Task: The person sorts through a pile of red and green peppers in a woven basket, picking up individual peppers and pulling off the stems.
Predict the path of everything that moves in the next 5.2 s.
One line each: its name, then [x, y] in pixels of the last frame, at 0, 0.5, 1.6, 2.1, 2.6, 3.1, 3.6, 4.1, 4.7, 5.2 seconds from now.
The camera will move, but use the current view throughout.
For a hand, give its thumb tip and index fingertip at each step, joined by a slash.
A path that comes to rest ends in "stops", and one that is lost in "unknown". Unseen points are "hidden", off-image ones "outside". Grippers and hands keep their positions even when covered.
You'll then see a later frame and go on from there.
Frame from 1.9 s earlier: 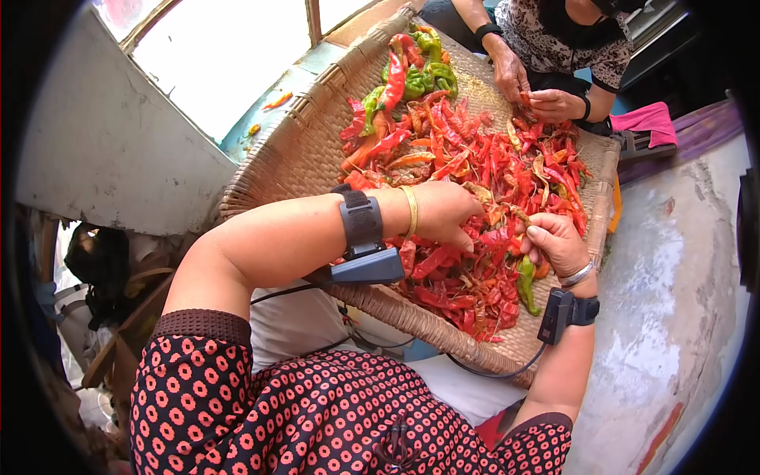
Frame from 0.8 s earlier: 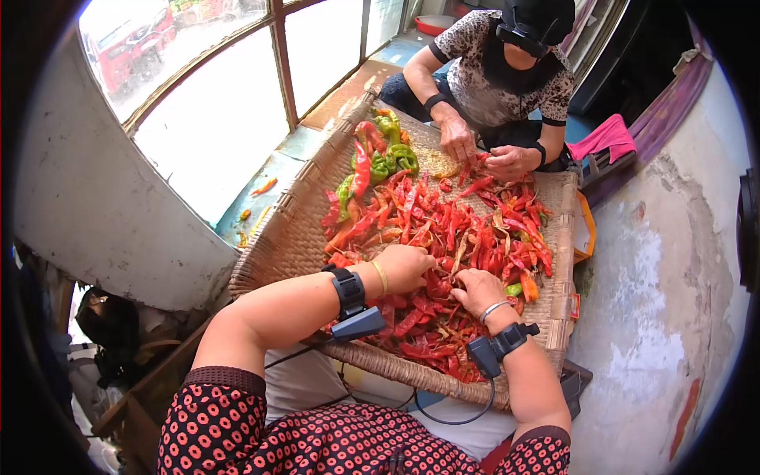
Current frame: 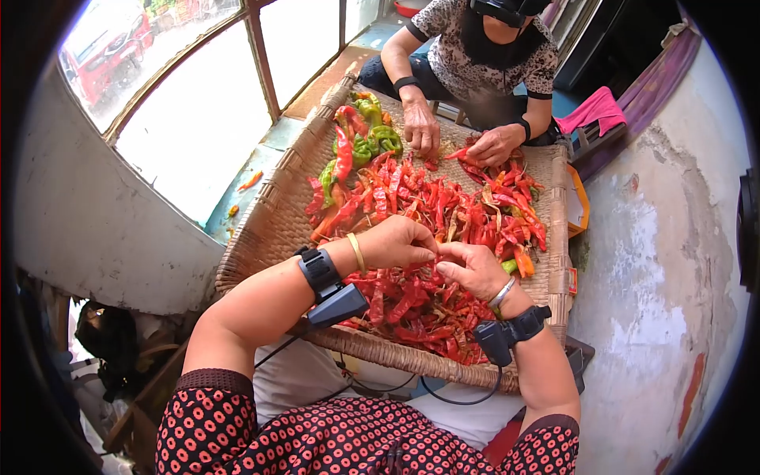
left hand: [431, 258]/[431, 254] [418, 251]/[417, 249] [402, 280]/[405, 273] [402, 280]/[406, 273] [400, 279]/[409, 272] [396, 277]/[405, 267] [407, 260]/[406, 257] [403, 274]/[417, 262] [405, 279]/[420, 272] [404, 279]/[419, 271]
right hand: [439, 265]/[435, 252] [457, 257]/[450, 249] [544, 425]/[552, 420] [550, 410]/[561, 404] [600, 389]/[610, 381] [437, 286]/[446, 271] [435, 277]/[437, 270] [476, 283]/[488, 267] [553, 418]/[559, 411] [556, 413]/[569, 403]

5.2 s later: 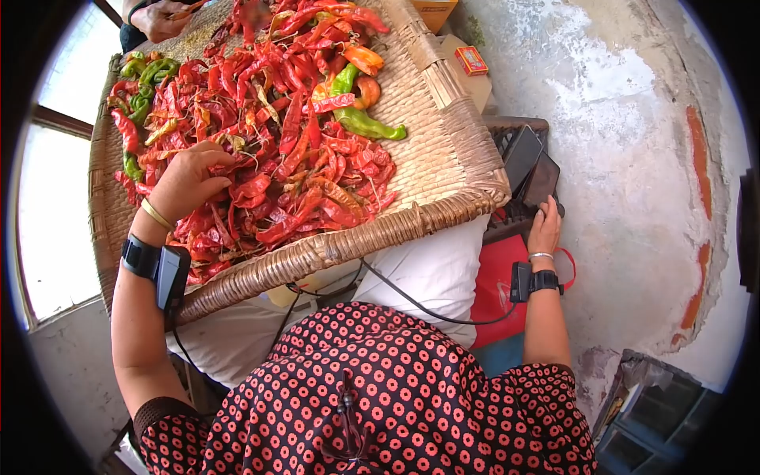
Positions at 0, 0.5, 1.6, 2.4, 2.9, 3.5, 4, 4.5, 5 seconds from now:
small red chili pepper: hidden hidden hidden hidden [228, 148] [175, 123] hidden hidden hidden
left hand: [222, 185]/[231, 163] [225, 187]/[232, 163] [179, 138]/[180, 121] [226, 182]/[240, 157] [225, 169]/[233, 142] [175, 130]/[180, 115] [214, 160]/[212, 119] [170, 126]/[181, 129] [220, 178]/[225, 152]
right hand: [541, 213]/[551, 196] [563, 195]/[580, 181] [273, 171]/[276, 158] [287, 175]/[283, 161] [247, 156]/[251, 149] [209, 125]/[219, 129] [212, 140]/[221, 143] [203, 118]/[207, 105] [551, 207]/[549, 199]

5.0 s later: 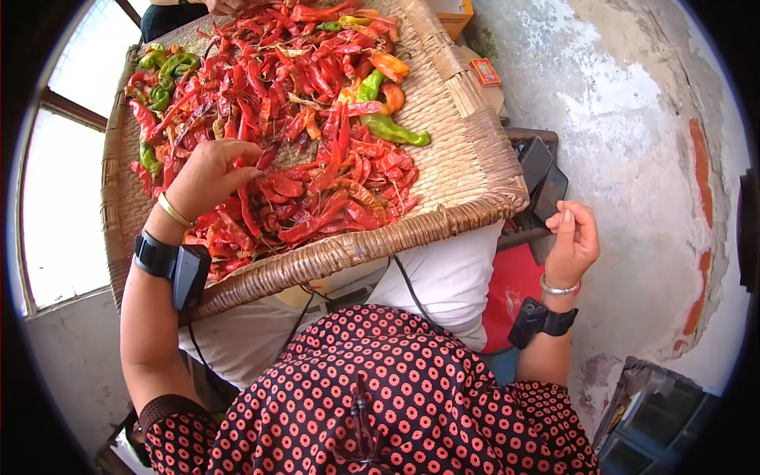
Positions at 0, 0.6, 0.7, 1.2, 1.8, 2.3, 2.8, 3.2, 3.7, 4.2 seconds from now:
left hand: [246, 173]/[252, 148] [252, 185]/[257, 165] [251, 186]/[257, 164] [243, 194]/[248, 175] [250, 190]/[257, 181] [229, 156]/[232, 142] [226, 152]/[227, 147] [227, 148]/[227, 133] [245, 164]/[249, 138] [242, 156]/[243, 148]
right hand: [564, 213]/[563, 206] [559, 185]/[574, 172] [572, 175]/[589, 161] [364, 214]/[359, 179] [346, 215]/[353, 190] [243, 141]/[241, 123] [269, 143]/[279, 136] [279, 77]/[290, 53] [300, 125]/[300, 123] [234, 140]/[246, 147]

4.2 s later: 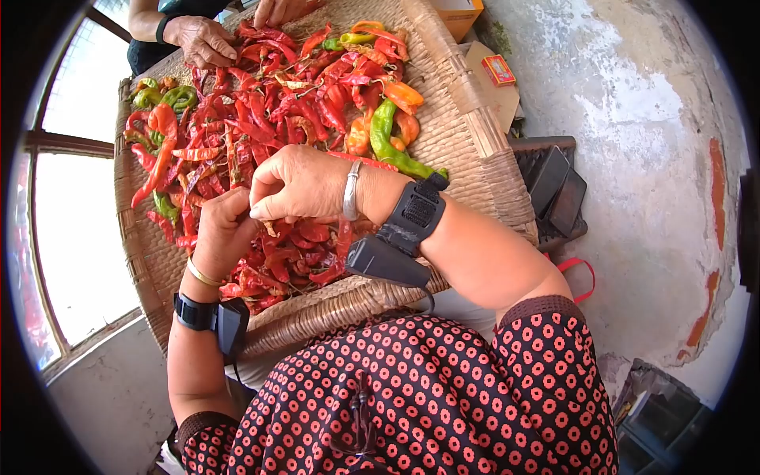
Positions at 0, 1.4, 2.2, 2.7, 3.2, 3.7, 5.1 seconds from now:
thin red chili pepper: hidden [324, 202] [270, 226] [227, 169] hidden hidden hidden
wrinkled red chili pepper: hidden hidden hidden hidden hidden [260, 197] [278, 209]
left hand: [261, 214]/[261, 207] [253, 207]/[265, 209] [293, 249]/[310, 230] [212, 167]/[224, 157] [274, 226]/[276, 194] [269, 212]/[270, 200] [278, 220]/[275, 210]
right hand: [253, 216]/[264, 215] [255, 146]/[259, 142] [241, 169]/[242, 152] [252, 143]/[254, 145] [297, 212]/[293, 187] [261, 182]/[262, 173] [250, 183]/[243, 180]

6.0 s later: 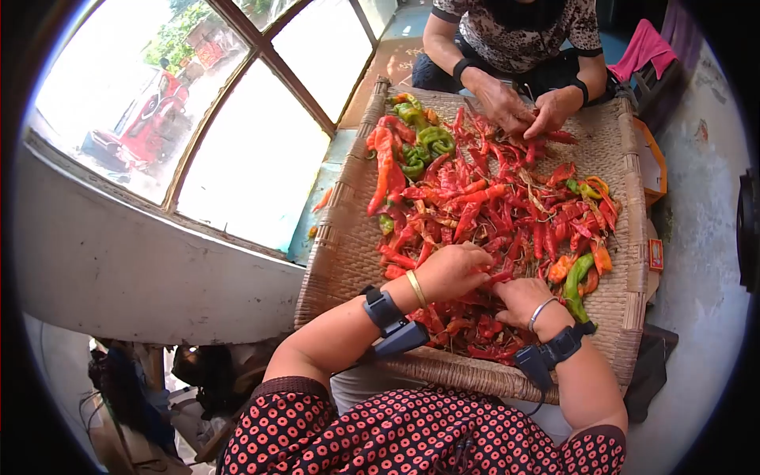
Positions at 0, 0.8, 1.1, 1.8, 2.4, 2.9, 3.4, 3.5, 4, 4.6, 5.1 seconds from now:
left hand: [485, 278]/[492, 262] [488, 315]/[497, 293] [501, 301]/[499, 286] [497, 285]/[507, 260] [485, 256]/[488, 217] [486, 279]/[484, 279] [478, 256]/[485, 243] [482, 280]/[491, 266] [487, 282]/[493, 273] [483, 279]/[479, 282] [479, 289]/[488, 275]
right hand: [501, 315]/[505, 297] [510, 287]/[506, 277] [514, 279]/[509, 270] [510, 277]/[505, 269] [507, 279]/[501, 268] [497, 275]/[495, 271] [499, 301]/[500, 283] [505, 305]/[504, 289] [503, 279]/[500, 274] [522, 250]/[518, 249] [538, 234]/[531, 222]

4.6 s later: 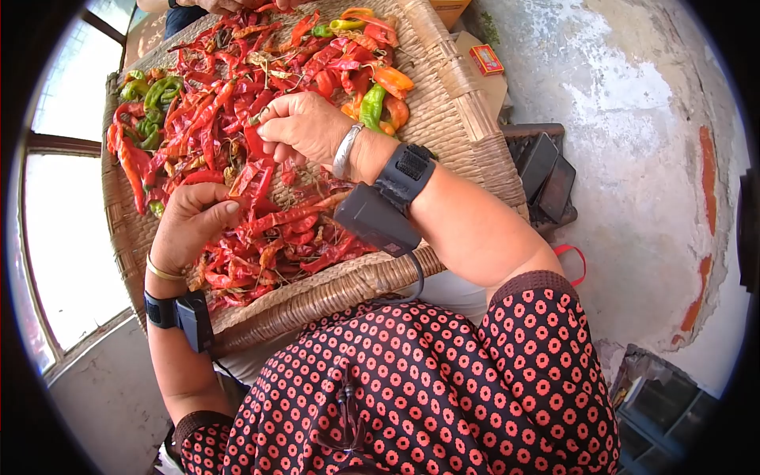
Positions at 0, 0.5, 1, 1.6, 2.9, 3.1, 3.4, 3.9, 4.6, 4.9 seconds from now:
dried red chili pepper: hidden hidden hidden hidden [264, 201] [261, 200] [242, 201] [243, 178] hidden hidden
left hand: [235, 200]/[239, 205] [249, 210]/[250, 188] [271, 250]/[271, 228] [249, 214]/[254, 195] [267, 247]/[274, 226] [266, 222]/[264, 196] [239, 219]/[248, 196] [224, 188]/[229, 178] [263, 238]/[263, 221] [254, 210]/[253, 162]
right hand: [258, 136]/[256, 139] [250, 107]/[247, 99] [310, 201]/[305, 193] [264, 218]/[257, 229] [311, 204]/[304, 200] [279, 186]/[269, 181] [278, 176]/[270, 171] [250, 152]/[252, 156] [309, 200]/[302, 196] [266, 213]/[267, 207]

